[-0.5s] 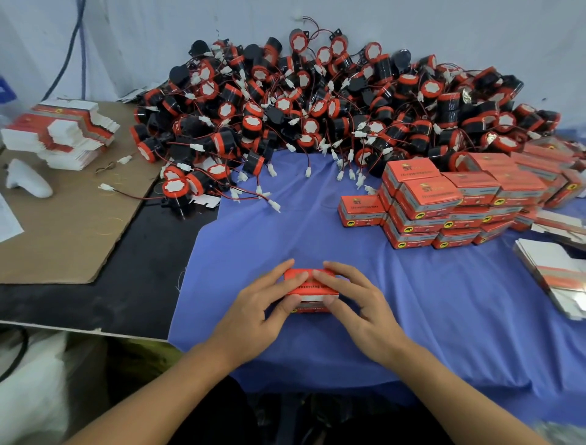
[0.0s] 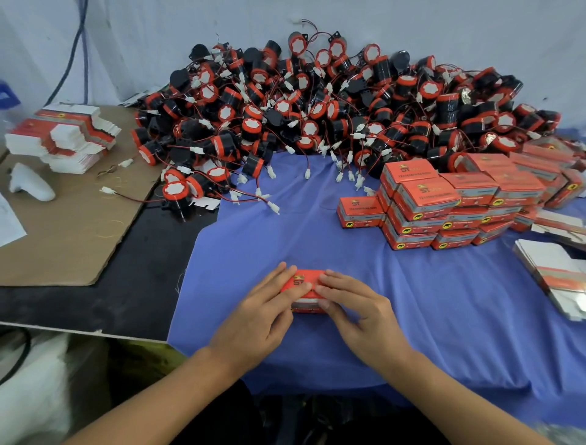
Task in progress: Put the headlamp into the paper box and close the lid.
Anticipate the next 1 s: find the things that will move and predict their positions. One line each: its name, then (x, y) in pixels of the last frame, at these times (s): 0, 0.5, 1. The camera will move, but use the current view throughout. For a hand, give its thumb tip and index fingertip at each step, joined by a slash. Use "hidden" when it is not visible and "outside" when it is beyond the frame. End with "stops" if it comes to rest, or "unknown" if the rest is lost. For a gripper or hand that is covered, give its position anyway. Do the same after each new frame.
small red paper box: (306, 289) (307, 289) (348, 189)
left hand: (285, 302)/(306, 278) (282, 328)/(306, 285) (337, 205)/(343, 182)
right hand: (324, 301)/(318, 285) (345, 319)/(324, 291) (339, 240)/(358, 197)

